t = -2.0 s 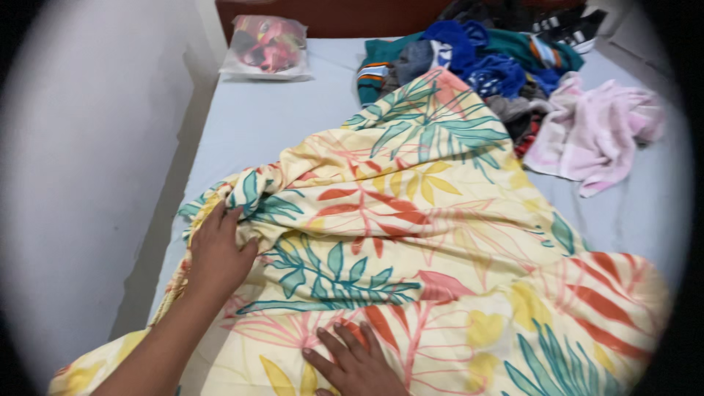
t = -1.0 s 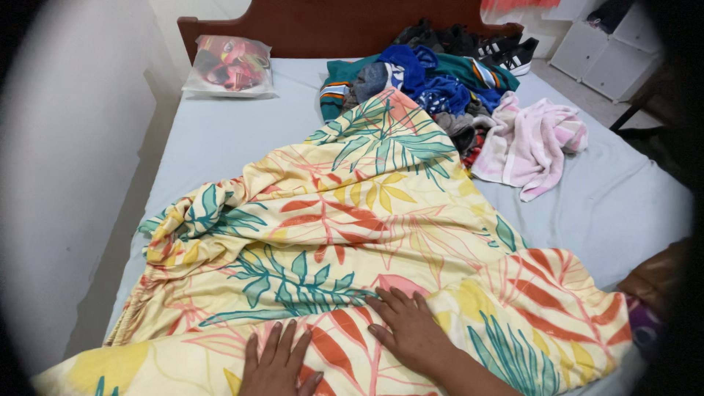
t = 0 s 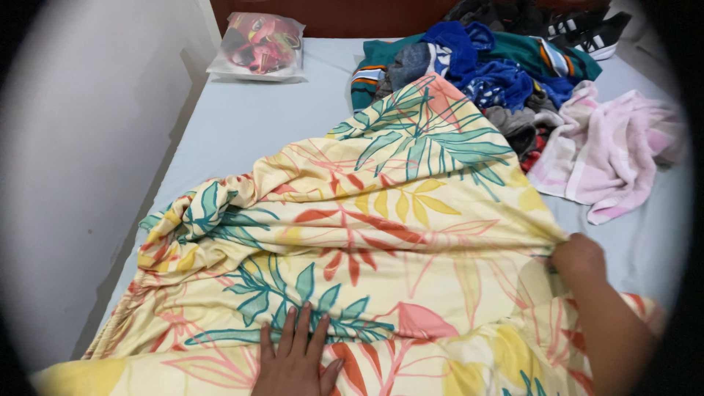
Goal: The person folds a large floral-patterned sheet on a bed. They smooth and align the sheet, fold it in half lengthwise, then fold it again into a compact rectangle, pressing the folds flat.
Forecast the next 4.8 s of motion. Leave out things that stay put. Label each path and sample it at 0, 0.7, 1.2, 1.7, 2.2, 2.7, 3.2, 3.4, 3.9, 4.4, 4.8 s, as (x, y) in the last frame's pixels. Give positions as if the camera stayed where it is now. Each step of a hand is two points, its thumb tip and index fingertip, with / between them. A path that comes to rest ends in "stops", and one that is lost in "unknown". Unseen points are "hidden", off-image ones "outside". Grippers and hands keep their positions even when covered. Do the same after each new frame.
yellow floral-patterned sheet: (374, 291) (380, 281) (386, 278) (383, 282) (387, 283) (379, 288) (361, 267) (358, 258) (342, 258) (367, 262) (369, 260)
left hand: (342, 358)/(323, 311) (337, 337)/(323, 307) (229, 190)/(218, 175) (268, 225)/(266, 219) (285, 211)/(281, 208) (302, 311)/(306, 286) (307, 312)/(311, 284) (308, 303)/(308, 276) (207, 172)/(204, 167) (229, 194)/(226, 188) (227, 220)/(235, 218)
right hand: (552, 266)/(561, 254) (475, 276)/(486, 249) (478, 276)/(489, 248) (479, 278)/(491, 251) (481, 279)/(493, 252) (472, 254)/(477, 236) (253, 219)/(245, 212) (241, 207)/(243, 201) (205, 150)/(202, 145) (240, 233)/(252, 237) (249, 246)/(251, 239)

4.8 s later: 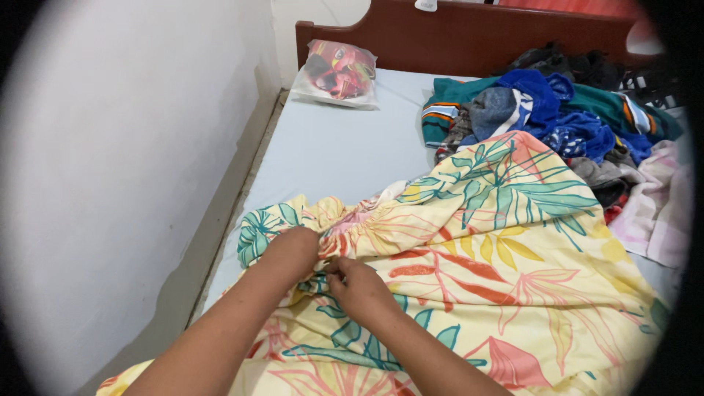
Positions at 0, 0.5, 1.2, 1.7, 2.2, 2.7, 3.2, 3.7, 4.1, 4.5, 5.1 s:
yellow floral-patterned sheet: (445, 306) (434, 290) (427, 284) (441, 303) (436, 294) (426, 283) (425, 276) (415, 277) (416, 277) (424, 277) (435, 304)
left hand: (307, 248)/(311, 246) (316, 228)/(335, 211) (310, 235)/(313, 202) (287, 246)/(290, 214) (357, 241)/(357, 203) (395, 234)/(389, 221) (390, 231)/(380, 222) (393, 241)/(383, 224) (388, 200)/(380, 180) (384, 193)/(384, 187) (391, 263)/(398, 234)
right hand: (331, 277)/(330, 270) (308, 217)/(310, 215) (317, 208)/(318, 201) (318, 269)/(312, 256) (452, 182)/(448, 174) (436, 189)/(422, 182) (478, 166)/(496, 150) (466, 167)/(470, 157) (495, 162)/(489, 156) (565, 201)/(563, 191) (507, 298)/(502, 288)

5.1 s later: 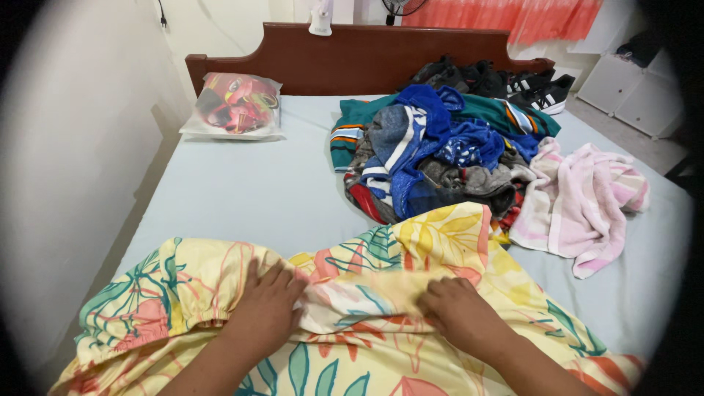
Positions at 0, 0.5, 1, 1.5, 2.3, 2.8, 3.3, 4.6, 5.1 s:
yellow floral-patterned sheet: (357, 346) (349, 337) (348, 331) (338, 344) (350, 384) (344, 385) (352, 370) (384, 365) (400, 365)
left hand: (301, 310)/(306, 274) (213, 243)/(227, 213) (173, 262)/(173, 246) (134, 276)/(130, 258) outside (130, 317)/(107, 341) (142, 332)/(119, 332) (491, 338)/(482, 293) (496, 358)/(468, 302)
right hand: (433, 321)/(428, 311) (448, 220)/(444, 191) (506, 212)/(513, 201) (495, 234)/(499, 220) (559, 377)/(535, 357) (521, 272)/(542, 266) (579, 269)/(583, 279) (519, 285)/(536, 284) (573, 259)/(589, 258)

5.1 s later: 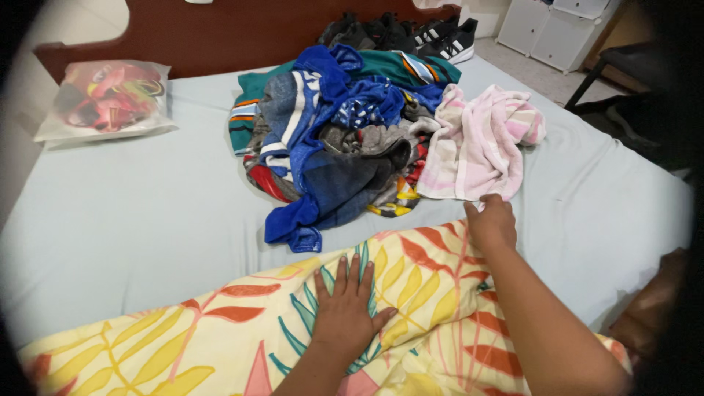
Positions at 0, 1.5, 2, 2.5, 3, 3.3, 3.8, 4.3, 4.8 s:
yellow floral-patterned sheet: (308, 341) (273, 387) stops
left hand: (393, 313)/(367, 265) (345, 339)/(317, 297) (351, 340)/(321, 300) outside/(281, 381) outside/(281, 385) outside outside outside outside
right hand: (467, 204)/(483, 200) (395, 299)/(402, 267) (401, 298)/(407, 266) (398, 294)/(404, 262) outside/(343, 378) outside/(346, 370) outside outside outside/(271, 385)

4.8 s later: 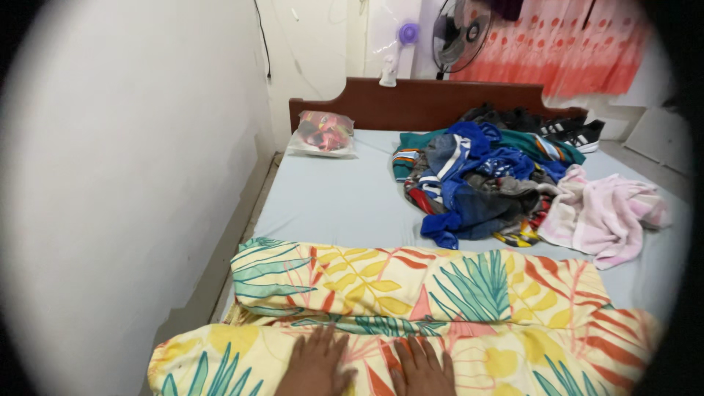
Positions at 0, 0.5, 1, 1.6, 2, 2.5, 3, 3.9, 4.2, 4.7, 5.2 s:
yellow floral-patterned sheet: (412, 330) (413, 309) (405, 310) (387, 306) (390, 309) (391, 306) (400, 318) (407, 328) (409, 340) (422, 324) (416, 317)
left hand: (351, 373)/(343, 335) (267, 245)/(262, 241) (248, 233)/(241, 238) (250, 259)/(247, 252) (278, 286)/(284, 293) (237, 257)/(254, 254) (239, 277)/(241, 266) (236, 295)/(212, 267) (340, 325)/(347, 297) (448, 330)/(449, 307) (464, 329)/(467, 324)
right hand: (395, 374)/(400, 342) (344, 302)/(343, 280) (337, 280)/(342, 258) (279, 300)/(275, 264) (304, 243)/(302, 229) (283, 316)/(276, 278) (300, 333)/(290, 295) (440, 328)/(438, 325) (517, 317)/(530, 310) (560, 306)/(581, 313) (581, 301)/(587, 309)

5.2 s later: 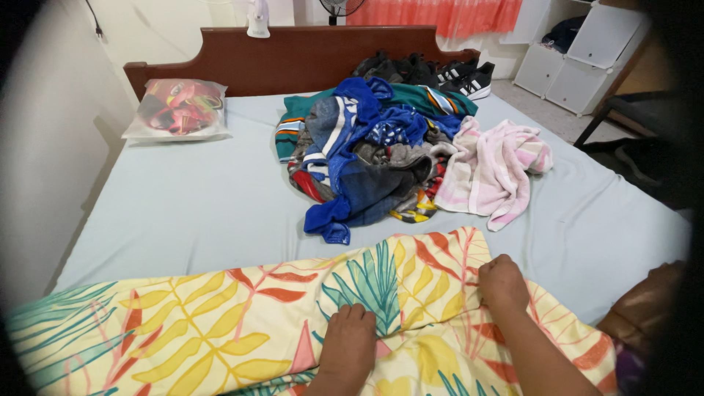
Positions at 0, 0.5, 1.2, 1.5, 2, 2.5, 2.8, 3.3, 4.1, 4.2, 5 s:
left hand: (368, 336)/(371, 328) (383, 338)/(385, 329) (359, 332)/(343, 293) (365, 334)/(344, 291) (199, 325)/(164, 301) (101, 364)/(77, 331) (102, 367)/(74, 336) (108, 363)/(82, 335) (120, 351)/(90, 325) (120, 352)/(90, 326) (132, 395)/(146, 336)
right hand: (486, 265)/(493, 270) (508, 259)/(517, 265) (486, 237)/(500, 236) (509, 233)/(510, 239) (422, 280)/(437, 253) (405, 287)/(414, 260) (404, 285)/(412, 258) (412, 282)/(419, 258) (262, 310)/(268, 275) (253, 321)/(260, 286) (244, 322)/(246, 293)

